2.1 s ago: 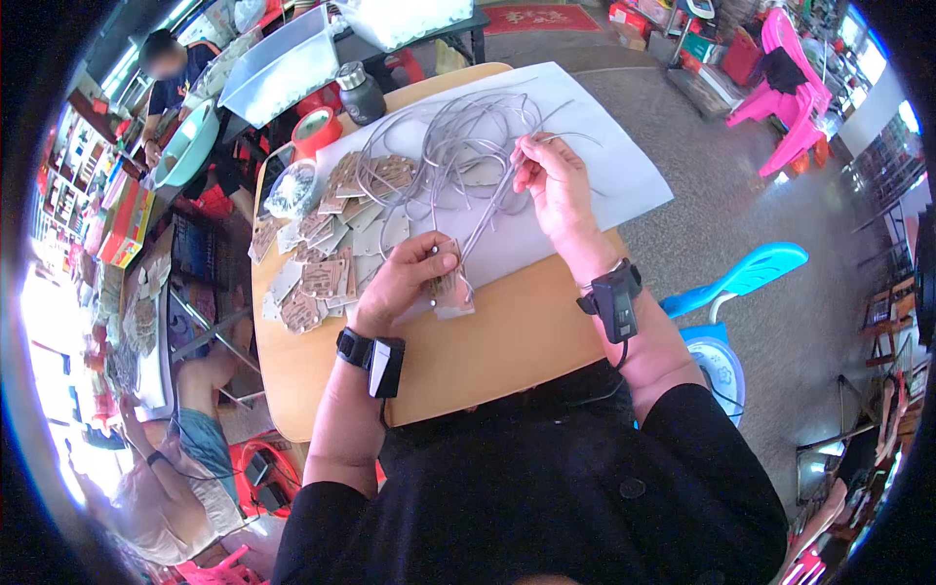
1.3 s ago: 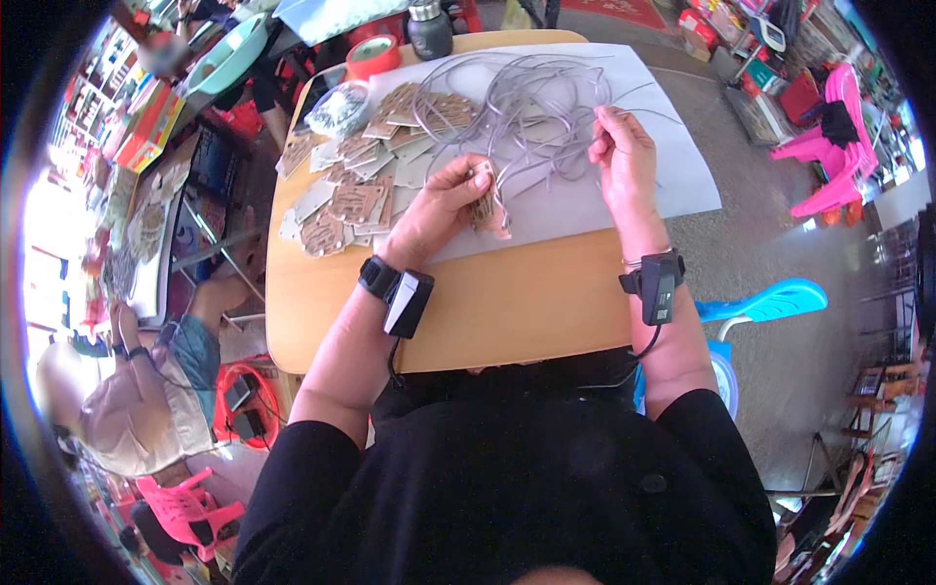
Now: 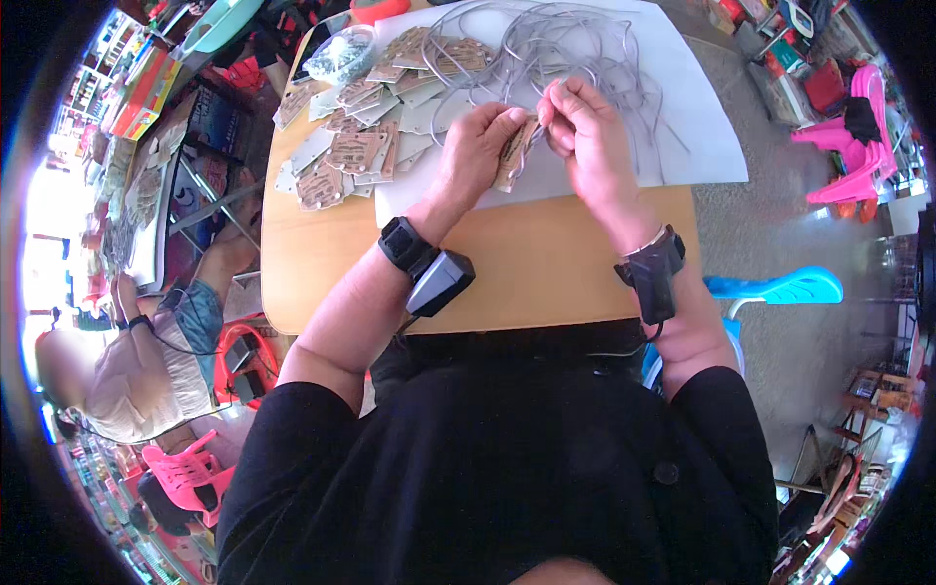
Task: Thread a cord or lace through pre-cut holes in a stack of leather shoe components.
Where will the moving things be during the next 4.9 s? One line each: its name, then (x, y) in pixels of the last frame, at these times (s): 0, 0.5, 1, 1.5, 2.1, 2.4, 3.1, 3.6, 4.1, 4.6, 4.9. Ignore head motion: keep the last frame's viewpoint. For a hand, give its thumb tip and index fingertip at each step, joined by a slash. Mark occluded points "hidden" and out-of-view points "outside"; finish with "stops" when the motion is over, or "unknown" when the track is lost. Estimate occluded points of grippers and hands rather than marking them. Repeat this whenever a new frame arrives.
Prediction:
stack of brown printed tags: (513, 154) (511, 147) (495, 145) (497, 165) (487, 112) (501, 114) (526, 128) (522, 137) (548, 132) (540, 131) (523, 122)
gray cord: (537, 132) (535, 124) (517, 119) (578, 115) (559, 106) (526, 107) (543, 110) (538, 121) (565, 106) stops
left hand: (519, 111)/(523, 124) (513, 108)/(517, 118) (490, 101)/(500, 109) (510, 129)/(510, 135) (460, 84)/(479, 90) (459, 89)/(476, 92) (494, 105)/(519, 113) (497, 125)/(516, 133) (515, 128)/(530, 137) (517, 132)/(535, 131) (510, 125)/(522, 131)
right hand: (558, 88)/(549, 98) (561, 83)/(553, 92) (535, 99)/(515, 116) (661, 59)/(646, 58) (610, 73)/(609, 92) (524, 130)/(530, 115) (556, 122)/(547, 106) (547, 130)/(544, 112) (579, 93)/(570, 84) (587, 96)/(580, 84) (599, 87)/(589, 77)

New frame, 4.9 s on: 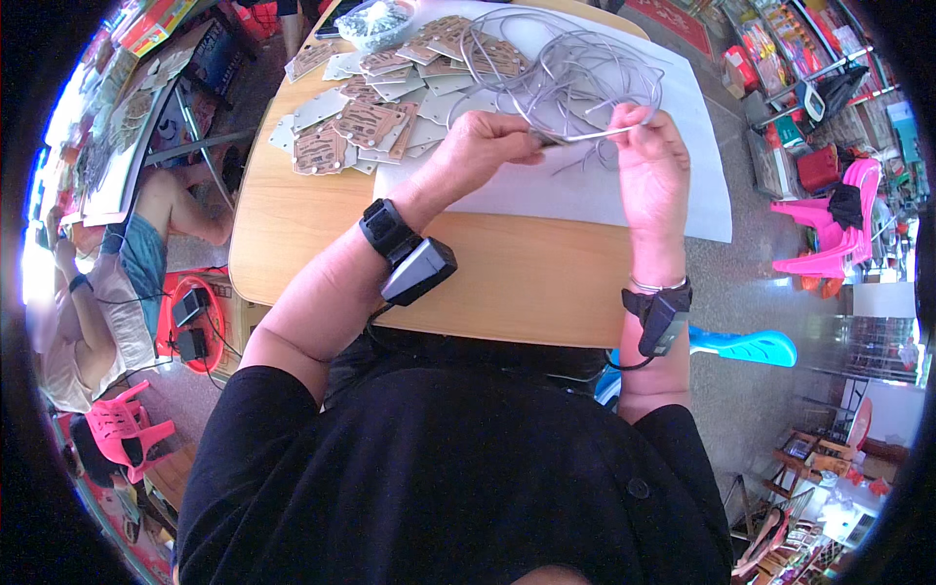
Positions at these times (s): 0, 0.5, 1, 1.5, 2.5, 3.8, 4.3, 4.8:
stack of brown printed tags: (546, 140) (537, 125) (536, 120) (531, 123) (531, 135) (536, 142) stops
gray cord: (592, 136) (593, 140) (533, 127) (539, 117) (540, 126) (553, 119) stops
left hand: (533, 140)/(541, 148) (509, 107)/(527, 117) (501, 105)/(521, 110) (511, 107)/(524, 115) (518, 113)/(536, 123) (530, 124)/(544, 132) stops
right hand: (635, 131)/(629, 119) (674, 123)/(655, 112) (546, 147)/(548, 158) (545, 143)/(541, 145) (547, 137)/(550, 131) (548, 137)/(548, 138) (558, 137)/(563, 132) (552, 133)/(563, 134)

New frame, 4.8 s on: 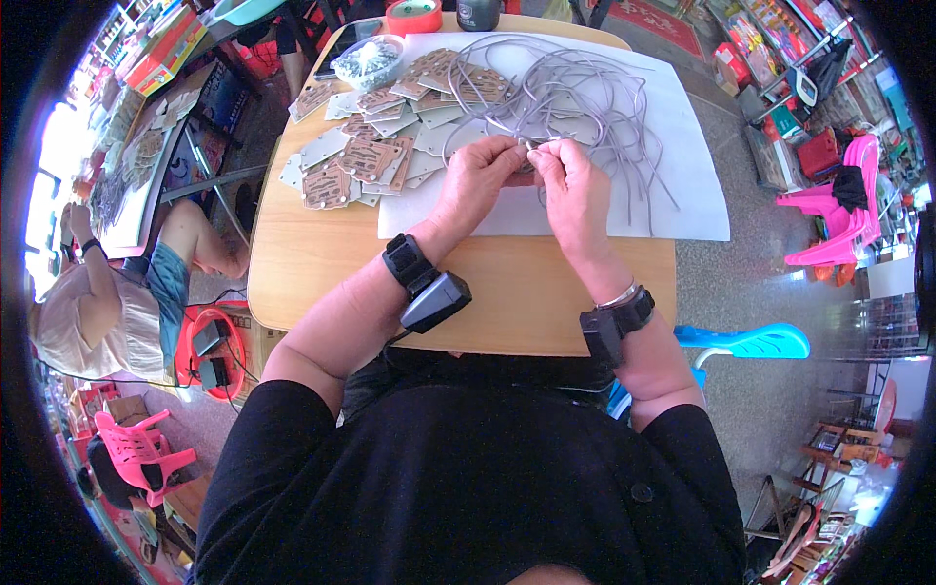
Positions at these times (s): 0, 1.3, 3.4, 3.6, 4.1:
stack of brown printed tags: (526, 164) (539, 168) (545, 189) stops
gray cord: (532, 145) (523, 219) (509, 173) stops
left hand: (520, 148)/(530, 154) (518, 151)/(526, 154) (525, 168)/(531, 174) stops
right hand: (537, 153)/(547, 153) (572, 143)/(561, 150) (546, 171)/(538, 170) stops

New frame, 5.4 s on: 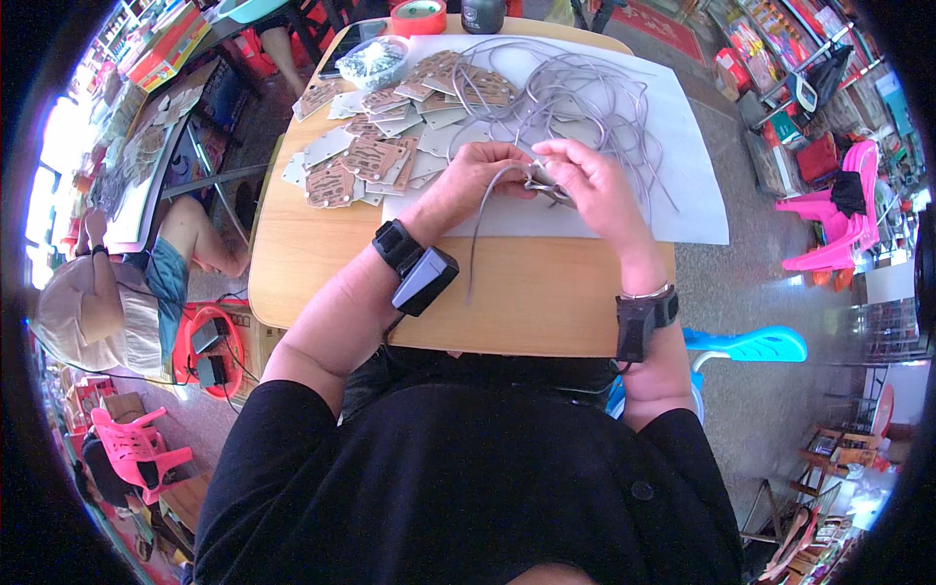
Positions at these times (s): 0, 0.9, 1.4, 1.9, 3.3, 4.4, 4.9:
stack of brown printed tags: (547, 183) (548, 154) (544, 159) (540, 158) (476, 305) (465, 304) (504, 331)
gray cord: (512, 168) (488, 142) (473, 120) (481, 141) (451, 277) (429, 264) (476, 272)
left hand: (525, 165)/(533, 170) (504, 139)/(512, 137) (470, 112)/(488, 120) (511, 124)/(520, 123) (436, 255)/(460, 257) (429, 262)/(455, 257) (504, 340)/(500, 327)
right hand: (549, 165)/(540, 162) (581, 150)/(585, 133) (567, 153)/(581, 168) (563, 153)/(575, 161) (486, 338)/(506, 330) (489, 321)/(506, 317) (473, 370)/(492, 304)

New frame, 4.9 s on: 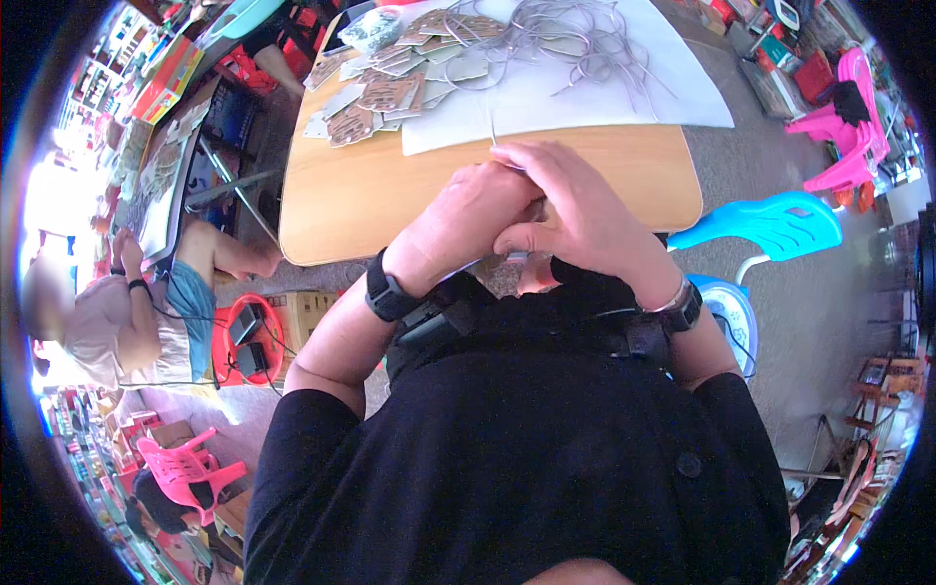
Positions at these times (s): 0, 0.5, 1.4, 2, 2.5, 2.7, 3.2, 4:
stack of brown printed tags: (535, 209) (475, 253) (512, 212) (518, 213) (521, 212) (520, 222) (524, 217) (530, 212)
gray cord: (496, 143) (549, 189) (536, 166) (541, 159) (546, 153) (556, 159) (543, 155) (550, 152)
left hand: (536, 217)/(531, 208) (526, 204)/(525, 220) (542, 179)/(540, 176) (540, 160)/(540, 158) (543, 158)/(541, 160) (548, 176)/(547, 180) (540, 157)/(544, 154) (536, 153)/(548, 155)
right hand: (509, 230)/(514, 156) (589, 179)/(583, 176) (558, 172)/(556, 163) (561, 169)/(560, 164) (576, 157)/(570, 151) (593, 142)/(591, 132) (565, 167)/(564, 158) (569, 153)/(580, 144)

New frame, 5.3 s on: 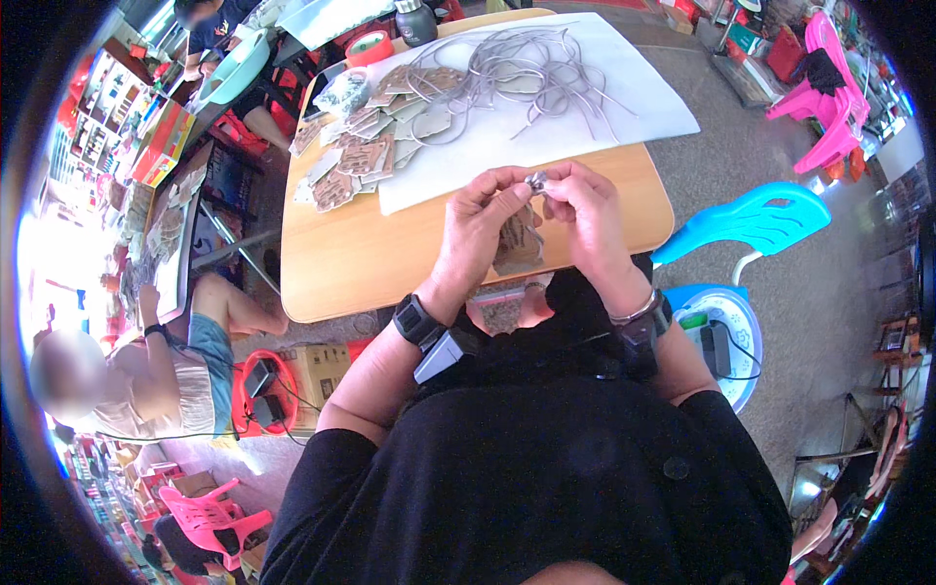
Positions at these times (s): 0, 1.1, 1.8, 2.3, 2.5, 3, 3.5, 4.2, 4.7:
stack of brown printed tags: (518, 238) (496, 244) (465, 160) (464, 168) (461, 162) (475, 180) (495, 188) (499, 181) (494, 139)
gray cord: (535, 183) (539, 192) (494, 100) (488, 112) (484, 99) (505, 133) (520, 122) (525, 110) (482, 82)
left hand: (526, 191)/(532, 177) (525, 185)/(535, 185) (471, 104)/(492, 116) (479, 109)/(491, 133) (470, 106)/(483, 127) (496, 126)/(510, 149) (507, 131)/(528, 154) (506, 128)/(533, 137) (478, 102)/(487, 99)
right hand: (555, 179)/(544, 186) (548, 181)/(545, 191) (512, 78)/(522, 72) (510, 76)/(497, 82) (501, 85)/(478, 78) (517, 71)/(506, 90) (533, 64)/(519, 81) (533, 70)/(521, 86) (535, 62)/(502, 83)

